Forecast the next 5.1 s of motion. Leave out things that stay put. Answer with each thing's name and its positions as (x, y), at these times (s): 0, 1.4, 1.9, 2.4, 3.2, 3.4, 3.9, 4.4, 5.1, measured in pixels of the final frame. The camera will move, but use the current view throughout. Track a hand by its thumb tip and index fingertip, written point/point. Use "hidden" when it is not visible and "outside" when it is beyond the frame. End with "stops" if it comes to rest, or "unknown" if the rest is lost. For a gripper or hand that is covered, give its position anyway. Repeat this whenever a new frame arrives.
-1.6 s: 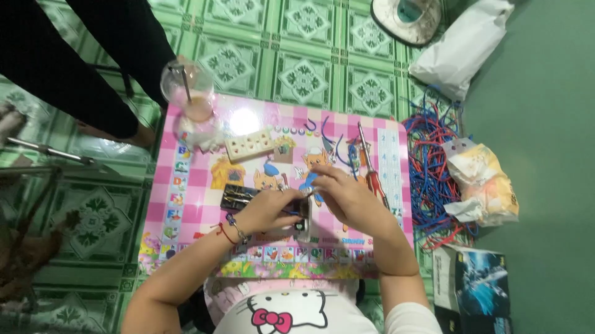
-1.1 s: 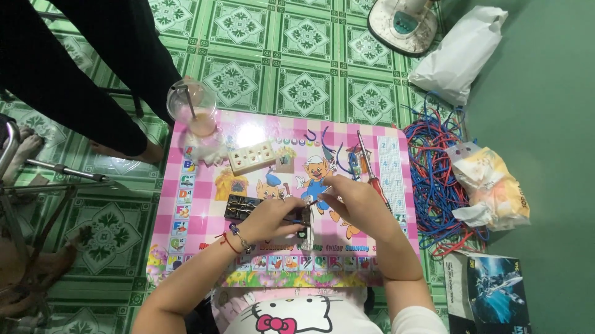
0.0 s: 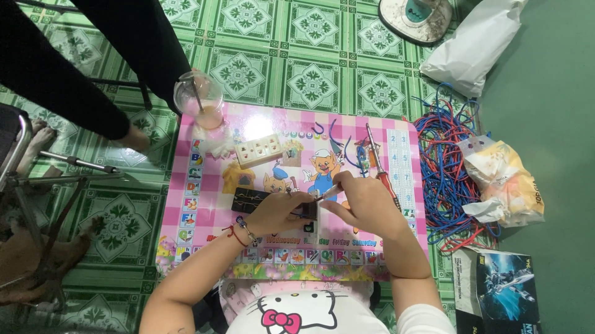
right hand: (323, 202)/(335, 185) (334, 183)/(345, 190) (327, 183)/(334, 190) (325, 187)/(329, 193) (327, 185)/(333, 191) (327, 184)/(331, 192) (327, 195)/(329, 191) (327, 196)/(328, 189) (333, 188)/(342, 183)

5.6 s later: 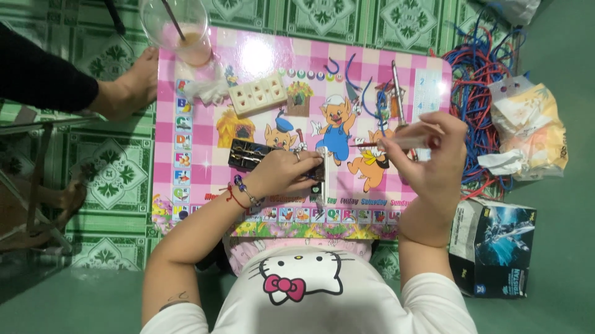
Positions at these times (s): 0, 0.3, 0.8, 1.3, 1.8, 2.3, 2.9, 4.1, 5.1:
small clear-handled tester screwdriver: (395, 143) (441, 177) (451, 182) (466, 193) (452, 191) (447, 181) (432, 167) (370, 184) hidden
left hand: (316, 182)/(319, 165) (313, 166)/(315, 144) (276, 106)/(271, 112) (308, 142)/(306, 144) (318, 180)/(319, 175) (317, 175)/(318, 173) (321, 172)/(315, 171) stops
right hand: (383, 134)/(418, 118) (443, 158)/(469, 156) (458, 164)/(479, 164) (477, 176)/(505, 180) (456, 175)/(475, 176) (452, 157)/(457, 160) (429, 167)/(441, 168) (349, 180)/(334, 177) (338, 178)/(328, 176)

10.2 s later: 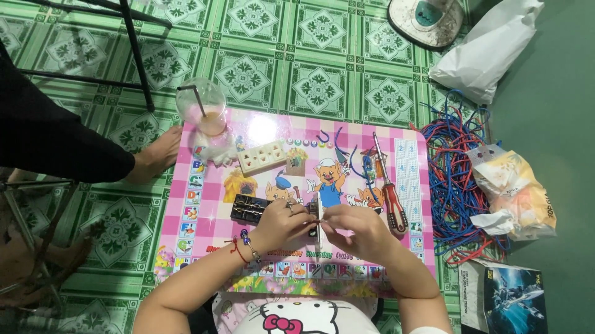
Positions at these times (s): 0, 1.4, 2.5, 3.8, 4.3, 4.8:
small clear-handled tester screwdriver: (342, 224) (376, 226) (354, 220) (359, 221) (414, 216) (440, 209)
right hand: (323, 230)/(323, 228) (378, 223)/(407, 204) (353, 219)/(369, 204) (356, 219)/(375, 206) (399, 195)/(395, 207) (410, 194)/(415, 195)

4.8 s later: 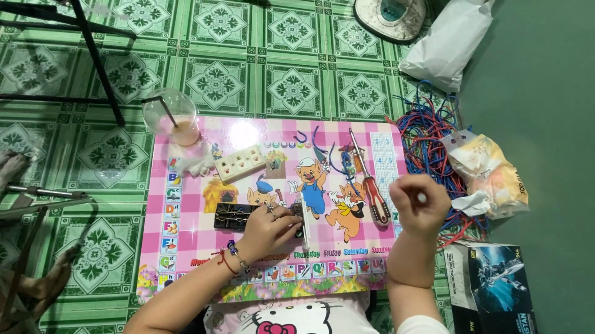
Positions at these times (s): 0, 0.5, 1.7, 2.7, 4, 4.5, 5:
small clear-handled tester screwdriver: (418, 198) (345, 240) (340, 235) (317, 232) (322, 226) (324, 225) (366, 186)
right hand: (390, 186)/(395, 187) (337, 250)/(341, 242) (332, 242)/(345, 240) (324, 233)/(312, 233) (320, 230)/(312, 231) (321, 230)/(313, 232) (356, 145)/(359, 135)

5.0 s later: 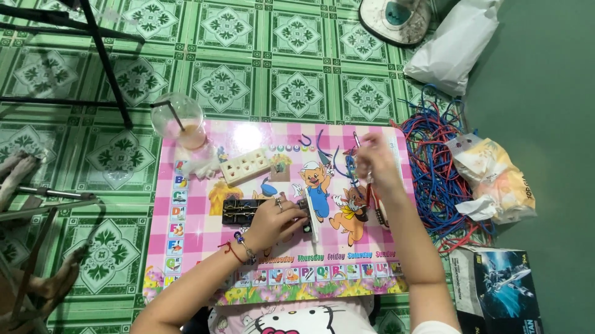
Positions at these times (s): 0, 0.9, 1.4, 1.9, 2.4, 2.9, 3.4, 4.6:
small clear-handled tester screwdriver: (368, 190) (333, 224) stops
black socket base with brass contacts: (243, 212) (249, 202) stops
right hand: (359, 149)/(362, 139) (313, 194)/(314, 184) stops

